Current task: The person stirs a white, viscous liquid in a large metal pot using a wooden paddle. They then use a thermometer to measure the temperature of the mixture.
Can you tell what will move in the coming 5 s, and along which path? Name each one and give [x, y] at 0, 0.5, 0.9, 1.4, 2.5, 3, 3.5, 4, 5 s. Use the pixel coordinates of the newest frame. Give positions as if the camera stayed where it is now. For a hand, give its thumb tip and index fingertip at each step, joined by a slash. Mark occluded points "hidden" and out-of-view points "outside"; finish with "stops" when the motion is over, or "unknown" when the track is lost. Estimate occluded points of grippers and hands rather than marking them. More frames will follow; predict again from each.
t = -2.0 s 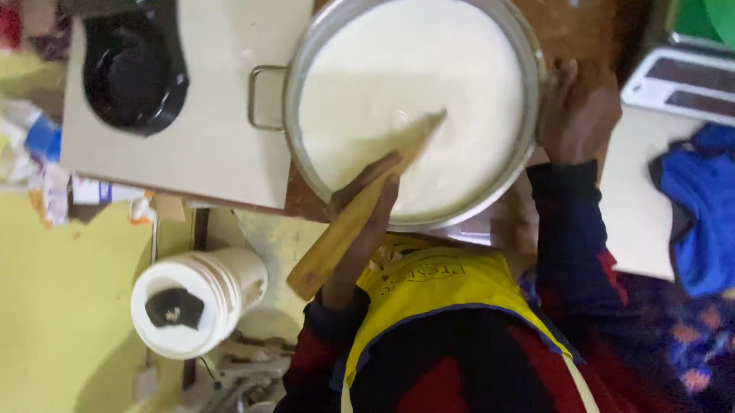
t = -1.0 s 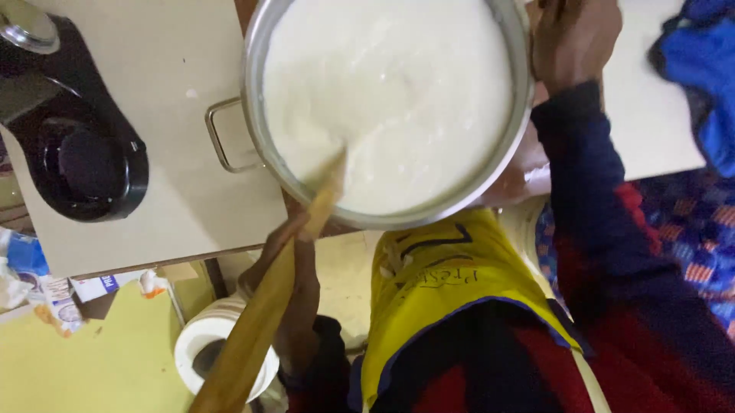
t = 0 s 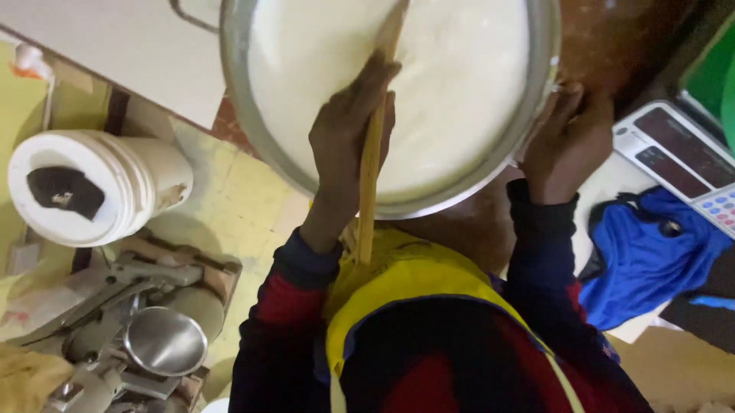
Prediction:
wooden paddle: [374, 132] [205, 184] [180, 211] [361, 142] [283, 177] [313, 95] [119, 160] [317, 145] [184, 200]
left hand: [390, 96]/[394, 73] [243, 120]/[244, 104] [280, 171]/[289, 165] [388, 126]/[403, 103] [341, 157]/[356, 132] [347, 69]/[347, 32] [186, 114]/[205, 102] [362, 129]/[377, 106] [264, 164]/[280, 152]

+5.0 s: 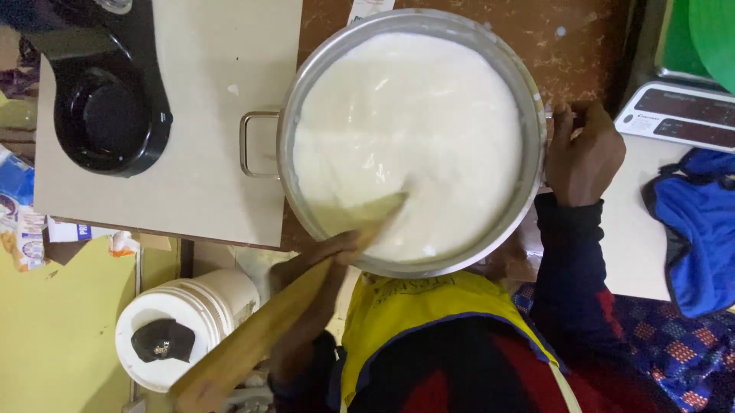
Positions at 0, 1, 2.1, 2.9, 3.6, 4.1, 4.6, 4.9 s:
wooden paddle: [296, 298] [262, 303] [293, 244] [388, 220] [262, 258] [257, 190] [327, 159] [357, 180]
left hand: [343, 251]/[353, 237] [297, 240]/[300, 228] [313, 197]/[310, 180] [414, 192]/[417, 169] [276, 210]/[275, 196] [286, 148]/[286, 136] [365, 123]/[370, 106] [399, 151]/[408, 135]

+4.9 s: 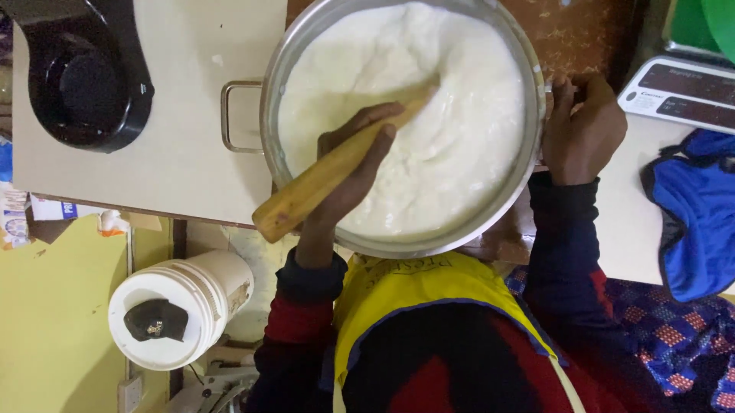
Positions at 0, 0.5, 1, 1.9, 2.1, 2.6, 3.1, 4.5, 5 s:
wooden paddle: [345, 158] [308, 264] [392, 247] [270, 210] [204, 249] [360, 201] [322, 179] [314, 180] [288, 263]
left hand: [389, 126]/[400, 110] [367, 226]/[379, 211] [432, 218]/[441, 198] [292, 169]/[292, 147] [265, 192]/[273, 188] [395, 177]/[401, 159] [348, 153]/[340, 129] [343, 146]/[346, 129] [335, 215]/[343, 198]

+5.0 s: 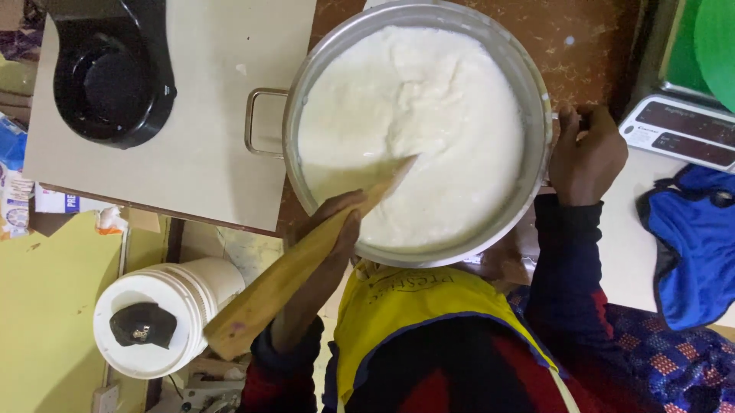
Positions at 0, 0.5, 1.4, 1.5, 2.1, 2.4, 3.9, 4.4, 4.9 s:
wooden paddle: [308, 255] [262, 232] [356, 204] [343, 218] [230, 259] [230, 234] [273, 254] [373, 183] [288, 205]
left hand: [357, 212]/[365, 196] [302, 187]/[303, 174] [392, 176]/[400, 162] [388, 187]/[397, 175] [293, 221]/[300, 214] [276, 190]/[280, 185] [309, 211]/[312, 201] [404, 161]/[405, 145] [280, 188]/[288, 181]

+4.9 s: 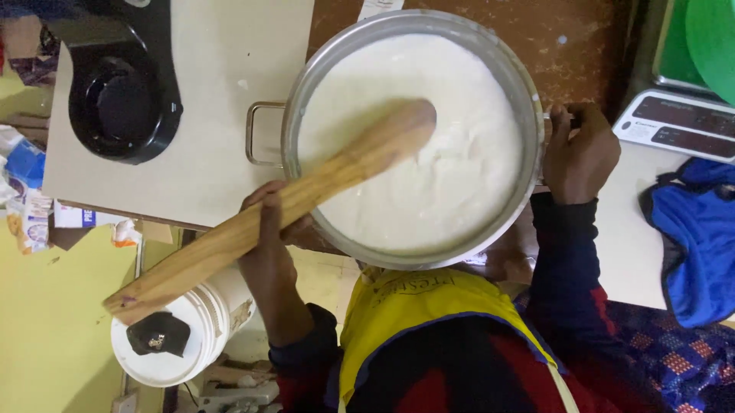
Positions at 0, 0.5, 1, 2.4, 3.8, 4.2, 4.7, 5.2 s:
wooden paddle: [279, 209] [260, 214] [242, 227] [333, 114] [315, 124] stops
thin glass thermometer: hidden hidden hidden hidden outside outside outside [524, 116]
left hand: [274, 193]/[282, 186] [240, 244]/[232, 221] [211, 255]/[214, 237] [302, 142]/[320, 133] [436, 276]/[432, 263] [449, 274]/[458, 259] [517, 277]/[529, 276] [551, 275]/[546, 261]
right hand: [561, 107]/[563, 114] [561, 108]/[563, 112] [562, 108]/[564, 114] [560, 103]/[569, 107] outside outside outside [524, 229]/[511, 230]

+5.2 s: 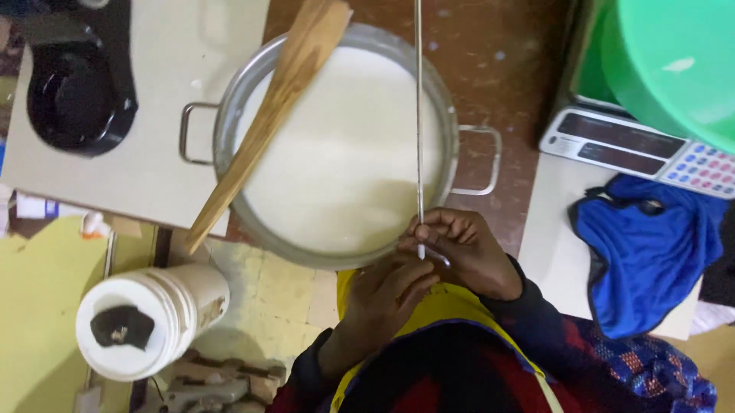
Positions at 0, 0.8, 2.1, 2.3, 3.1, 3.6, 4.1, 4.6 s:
thin glass thermometer: [419, 126] [365, 205] [297, 183] [287, 195] [273, 199] [258, 209] [260, 204] [265, 199]
left hand: [435, 277]/[428, 263] [376, 286]/[380, 282] [214, 214]/[232, 212] [216, 218]/[233, 215] [211, 212]/[228, 220] [205, 215]/[225, 217] [206, 211]/[228, 215] [207, 212]/[229, 212]
right hand: [417, 233]/[409, 233] [366, 265]/[364, 279] [480, 120]/[482, 133] [477, 122]/[475, 128] [518, 151]/[514, 132] [540, 147]/[592, 162] [541, 145]/[590, 158] [547, 146]/[593, 159]

